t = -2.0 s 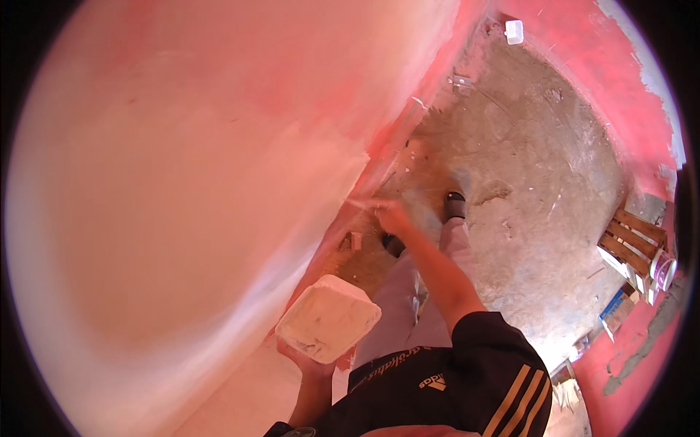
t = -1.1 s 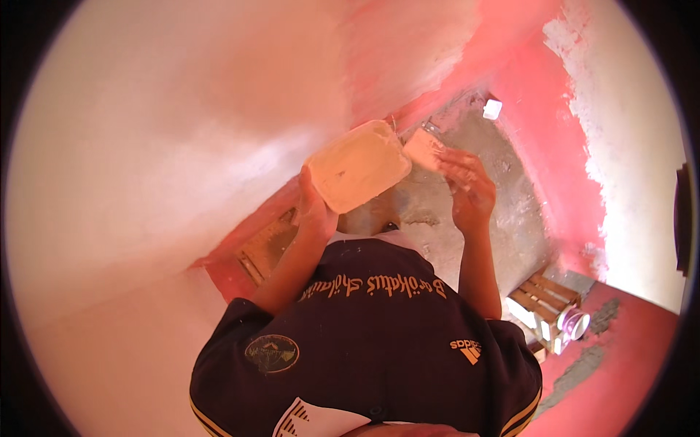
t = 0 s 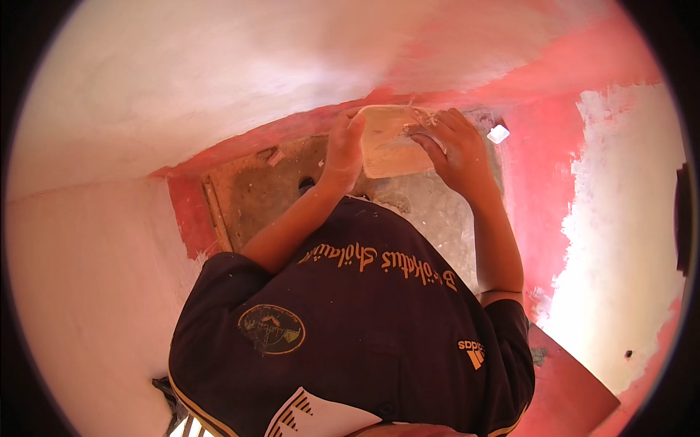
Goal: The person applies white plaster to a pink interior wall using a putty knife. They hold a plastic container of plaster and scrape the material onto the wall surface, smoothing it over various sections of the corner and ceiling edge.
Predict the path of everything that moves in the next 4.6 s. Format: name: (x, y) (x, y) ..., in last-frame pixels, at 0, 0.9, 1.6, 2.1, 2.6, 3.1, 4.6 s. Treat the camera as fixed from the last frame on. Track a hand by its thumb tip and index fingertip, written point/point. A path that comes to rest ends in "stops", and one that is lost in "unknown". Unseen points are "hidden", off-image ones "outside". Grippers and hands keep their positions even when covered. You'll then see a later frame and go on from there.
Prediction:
rectangular plastic plaster tub: (395, 142) (330, 117) (347, 133) (375, 136) (418, 131) (408, 143) (326, 130)
wide putty knife: (413, 133) (333, 110) (344, 127) (386, 130) (455, 133) (424, 148) (407, 126)
left hand: (356, 114)/(368, 113) (291, 85)/(313, 92) (313, 96)/(340, 103) (342, 102)/(362, 110) (378, 99)/(391, 103) (380, 120)/(385, 123) (290, 109)/(305, 107)
right hand: (421, 139)/(414, 113) (336, 111)/(331, 91) (348, 130)/(345, 103) (390, 132)/(387, 103) (465, 130)/(460, 111) (429, 147)/(426, 129) (408, 131)/(410, 127)

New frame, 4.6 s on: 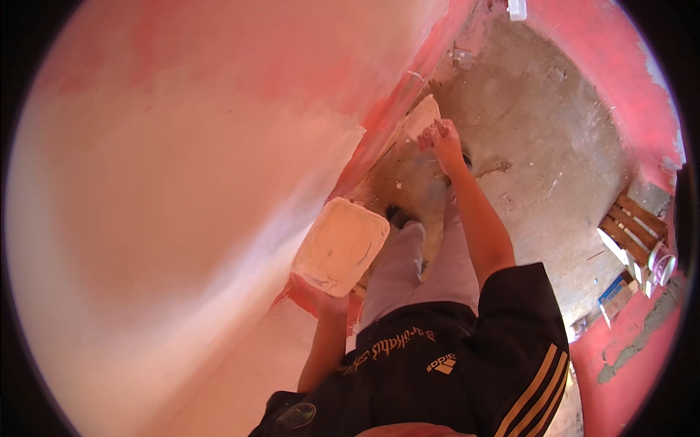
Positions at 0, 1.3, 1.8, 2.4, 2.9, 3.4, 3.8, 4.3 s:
rectangular plastic plaster tub: (340, 247) (318, 262) (314, 264) (321, 261) (319, 270) (326, 265) (322, 250) (319, 254)
wide putty knife: (424, 122) (413, 88) (406, 97) (385, 111) (395, 78) (432, 68) (350, 189) (351, 184)
left hand: (291, 274)/(305, 243) (275, 284)/(288, 253) (269, 285)/(285, 254) (273, 282)/(289, 250) (274, 295)/(286, 264) (269, 288)/(294, 251) (272, 276)/(287, 242) (278, 275)/(284, 246)
right hand: (429, 127)/(428, 119) (409, 107)/(405, 95) (402, 119)/(398, 108) (383, 131)/(379, 121) (399, 96)/(392, 86) (428, 75)/(424, 71) (364, 176)/(359, 174) (355, 184)/(351, 179)

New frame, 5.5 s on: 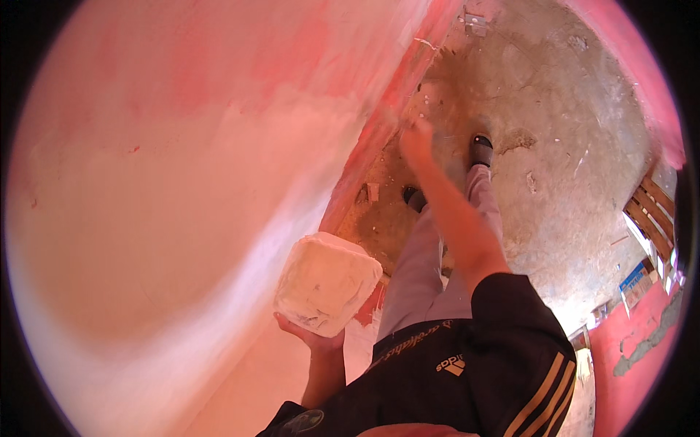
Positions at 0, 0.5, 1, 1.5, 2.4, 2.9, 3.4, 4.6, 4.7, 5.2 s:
rectangular plastic plaster tub: (327, 284) (328, 281) (336, 272) (356, 256) (342, 266) (332, 281) (328, 286) (328, 286) (328, 284) (316, 288)
wide putty knife: (398, 120) (387, 130) (369, 153) outside outside (427, 60) (434, 63) (412, 118) (396, 111) (411, 136)
left hand: (273, 315)/(290, 276) (269, 318)/(288, 266) (270, 311)/(293, 254) (277, 293)/(305, 238) (269, 298)/(300, 251) (273, 305)/(301, 268) (273, 312)/(295, 276) (278, 308)/(297, 276) (278, 306)/(299, 275) (277, 311)/(291, 280)
right hand: (406, 126)/(396, 119) (393, 136)/(386, 130) (395, 106)/(389, 100) outside outside (429, 75)/(424, 62) (437, 79)/(434, 67) (411, 139)/(406, 125) (398, 138)/(393, 124) (406, 157)/(400, 143)

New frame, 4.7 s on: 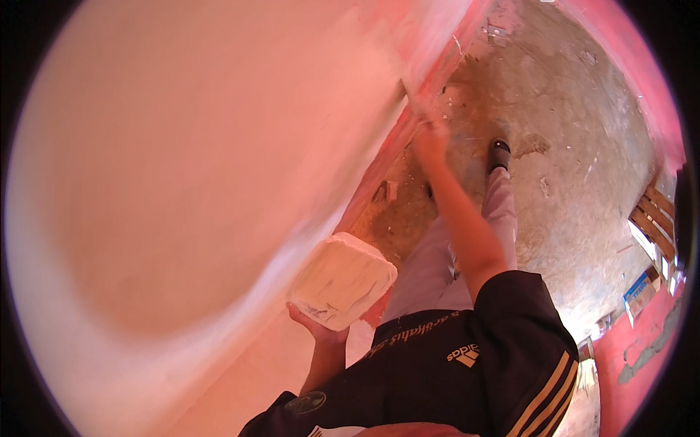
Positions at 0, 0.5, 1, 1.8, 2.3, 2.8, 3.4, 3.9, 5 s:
rectangular plastic plaster tub: (341, 281) (326, 286) (296, 292) (402, 160) (524, 112) (538, 147) (486, 261) (465, 318) (462, 380)
wide putty knife: (416, 102) (430, 128) (396, 179) (547, 152) (570, 172) (636, 176) (546, 346) (538, 370) (495, 359)
left hand: (283, 304)/(308, 270) (281, 311)/(298, 277) (279, 318)/(272, 297) (322, 192)/(351, 152) (433, 143)/(454, 95) (443, 190)/(460, 133) (418, 293)/(435, 257) (412, 345)/(419, 320) (442, 394)/(422, 368)
right hand: (417, 129)/(412, 115) (424, 150)/(419, 135) (413, 180)/(407, 168) (560, 200)/(553, 181) (603, 194)/(588, 193) (647, 223)/(648, 212) (569, 359)/(561, 358) (564, 369)/(551, 376) (511, 365)/(481, 357)

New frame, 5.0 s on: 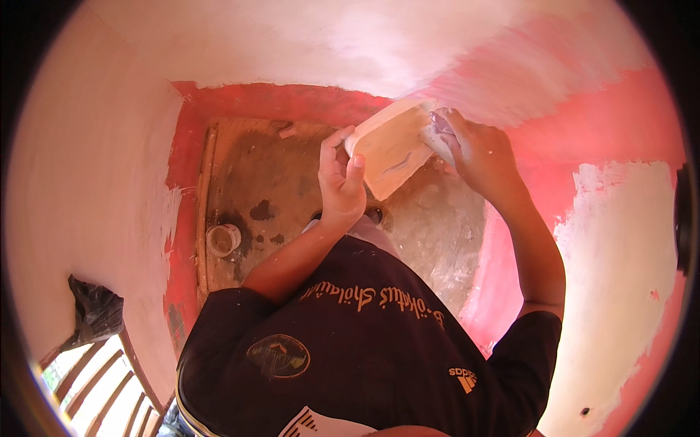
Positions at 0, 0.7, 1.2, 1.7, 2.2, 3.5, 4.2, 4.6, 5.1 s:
rectangular plastic plaster tub: (392, 146) (402, 154) (393, 163) (387, 144) (451, 131) (500, 126) (509, 131) (501, 134) (430, 138)
wide putty knife: (439, 132) (415, 182) (405, 193) (415, 182) (482, 165) (520, 145) (512, 160) (496, 167) (508, 172)
left hand: (357, 154)/(352, 131) (374, 152)/(370, 134) (376, 156)/(369, 145) (361, 144)/(357, 131) (426, 145)/(413, 116) (491, 132)/(473, 106) (499, 136)/(484, 113) (493, 142)/(471, 119) (410, 126)/(404, 122)
right hand: (450, 136)/(444, 117) (418, 168)/(414, 154) (403, 171)/(396, 155) (426, 164)/(422, 156) (494, 148)/(491, 129) (526, 135)/(522, 123) (518, 145)/(515, 129) (504, 153)/(497, 140) (517, 177)/(516, 169)

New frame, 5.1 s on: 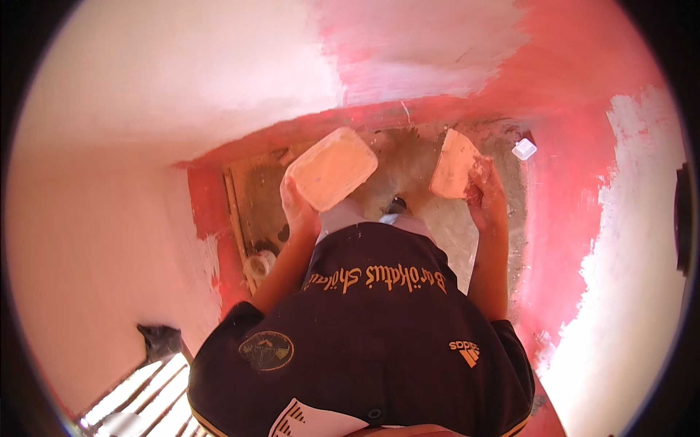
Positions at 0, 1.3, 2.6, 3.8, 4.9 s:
rectangular plastic plaster tub: (331, 168) (330, 114) (349, 108) stops
wide putty knife: (458, 167) (569, 59) hidden hidden hidden
left hand: (288, 176)/(298, 164) (298, 112)/(306, 104) (304, 115)/(324, 101) (308, 115)/(321, 105) (301, 115)/(310, 102)
right hand: (473, 172)/(473, 158) (576, 76)/(575, 69) unknown

